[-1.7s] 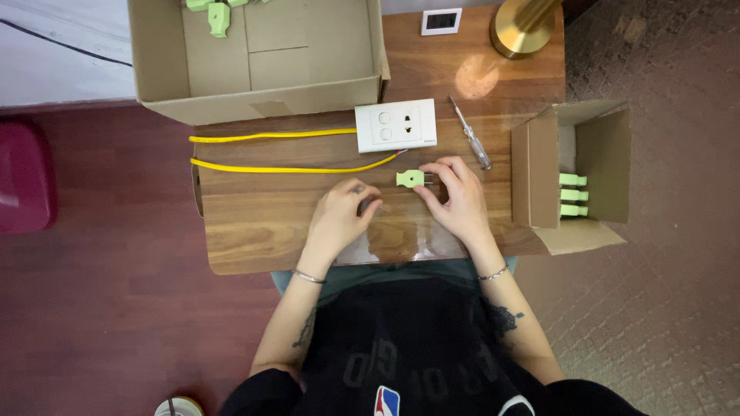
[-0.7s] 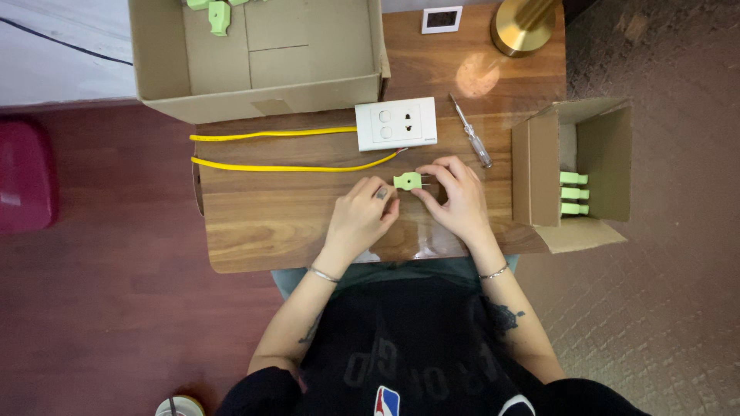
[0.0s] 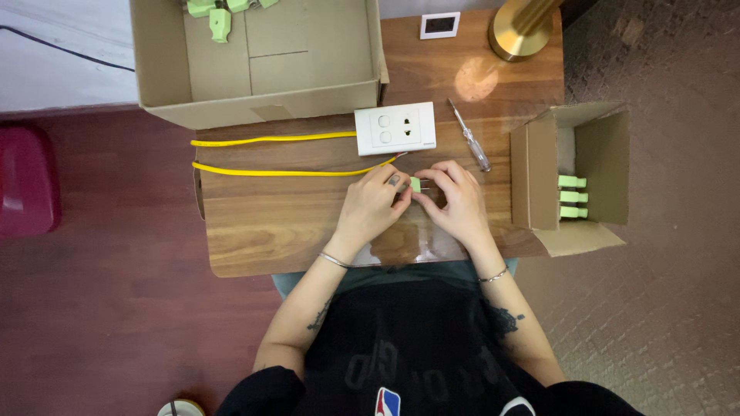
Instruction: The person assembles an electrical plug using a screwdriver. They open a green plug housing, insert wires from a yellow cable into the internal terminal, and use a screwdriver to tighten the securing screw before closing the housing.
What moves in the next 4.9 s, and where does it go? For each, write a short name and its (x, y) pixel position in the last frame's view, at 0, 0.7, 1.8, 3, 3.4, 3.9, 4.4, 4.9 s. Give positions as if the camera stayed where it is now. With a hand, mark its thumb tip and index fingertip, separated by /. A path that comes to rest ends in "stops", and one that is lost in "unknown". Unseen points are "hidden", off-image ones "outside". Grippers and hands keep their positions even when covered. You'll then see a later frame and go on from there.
left hand: (407, 191)/(405, 186) (406, 200)/(406, 189) (403, 196)/(405, 184) (400, 198)/(401, 196) (398, 190)/(406, 185) (403, 178)/(403, 185) (381, 196)/(387, 189) (387, 190)/(386, 185)

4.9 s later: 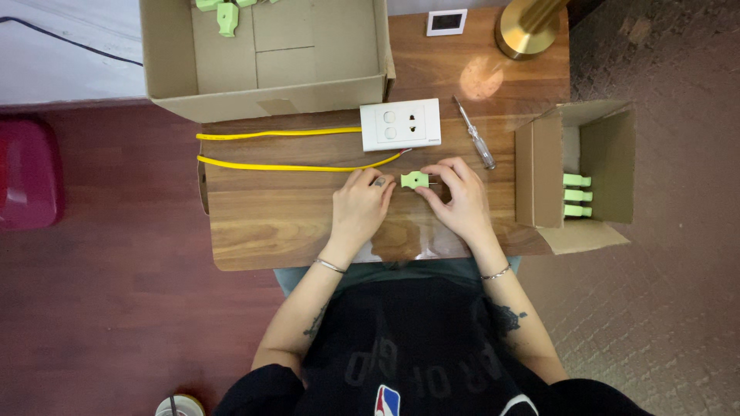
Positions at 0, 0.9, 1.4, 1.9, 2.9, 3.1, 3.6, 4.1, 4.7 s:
left hand: (391, 186)/(390, 181) (412, 186)/(412, 181) (411, 187)/(413, 179) (408, 191)/(412, 180) (416, 190)/(414, 175) (414, 183)/(411, 170) stops
right hand: (418, 188)/(423, 170) (419, 190)/(423, 170) (418, 191)/(423, 170) (417, 190)/(423, 170) (442, 170)/(439, 159) (435, 173)/(435, 168) (432, 171)/(431, 171) (420, 169)/(418, 171) (428, 165)/(434, 158)

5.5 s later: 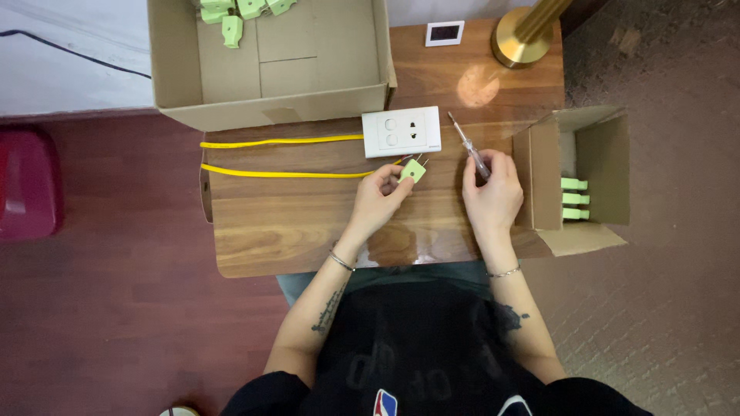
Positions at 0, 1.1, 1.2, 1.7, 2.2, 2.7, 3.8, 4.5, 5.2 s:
clear-handled screwdriver: (469, 147) (448, 197) (447, 197) (442, 196) stops
right hand: (472, 162)/(481, 158) (453, 208)/(457, 201) (453, 208)/(457, 201) (448, 208)/(453, 195) (452, 207)/(449, 199) (448, 201)/(460, 205) (448, 202)/(449, 190) (453, 199)/(458, 178) (446, 201)/(451, 197)

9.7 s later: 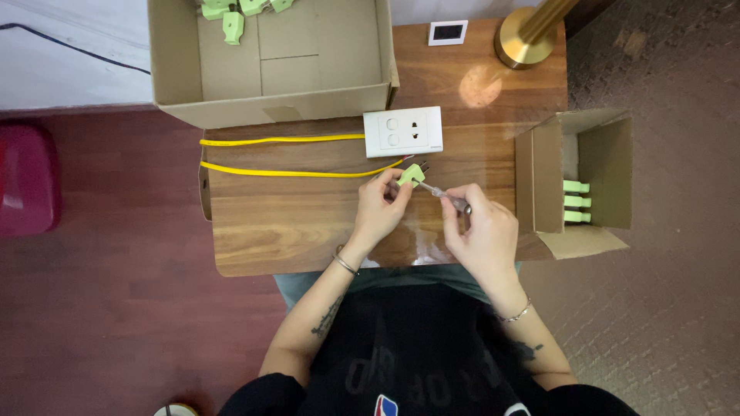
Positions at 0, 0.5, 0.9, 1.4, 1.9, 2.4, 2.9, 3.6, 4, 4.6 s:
light green two-pin plug: (412, 176) (410, 175) (412, 176) (413, 177) (412, 180) (413, 174) (409, 179) (535, 168) hidden hidden
clear-handled screwdriver: (442, 195) (441, 193) (446, 195) (443, 194) (435, 195) (451, 197) (471, 159) (474, 132) (472, 145) (473, 147)
left hand: (408, 186)/(408, 179) (406, 185)/(406, 176) (408, 186)/(409, 177) (408, 186)/(410, 178) (407, 186)/(408, 178) (408, 184)/(408, 174) (406, 189)/(408, 179) (532, 188)/(539, 159) (606, 169)/(617, 166) (589, 183)/(590, 182)
right hand: (446, 205)/(450, 201) (442, 194)/(456, 202) (449, 197)/(457, 196) (446, 202)/(451, 198) (437, 201)/(446, 200) (459, 203)/(463, 200) (472, 172)/(480, 174) (458, 159)/(471, 156) stops

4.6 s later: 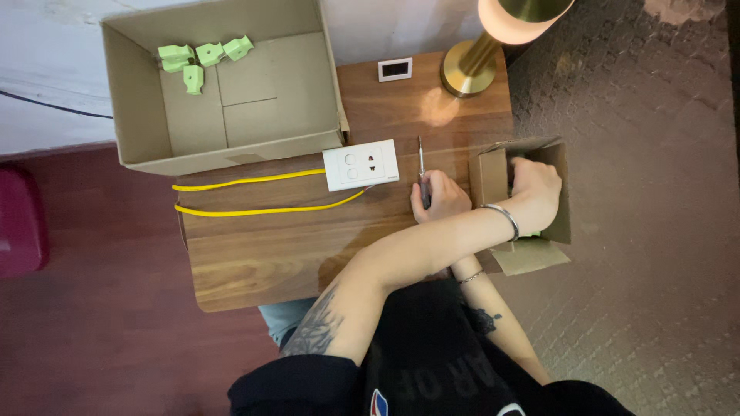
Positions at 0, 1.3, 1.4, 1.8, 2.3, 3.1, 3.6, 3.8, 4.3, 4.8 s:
clear-handled screwdriver: (422, 173) (417, 178) (418, 177) (418, 179) (417, 175) (415, 176) (415, 173) (414, 175) (420, 180) (408, 199)
light green two-pin plug: (238, 47) (238, 47) (238, 47) (246, 64) (260, 53) (371, 212) stops
left hand: (535, 194)/(538, 193) (234, 61)/(250, 52) (220, 58)/(235, 43) (231, 73)/(229, 67) (260, 70)/(249, 56) (377, 229)/(366, 203) (366, 228)/(378, 209) (375, 225)/(368, 206) stops
right hand: (414, 187)/(423, 183) (414, 191)/(422, 192) (414, 191)/(422, 190) (414, 192)/(422, 193) (413, 191)/(420, 191) (410, 191)/(418, 187) (410, 192)/(419, 184) (407, 192)/(422, 182) (421, 195)/(434, 196) (406, 203)/(414, 197)

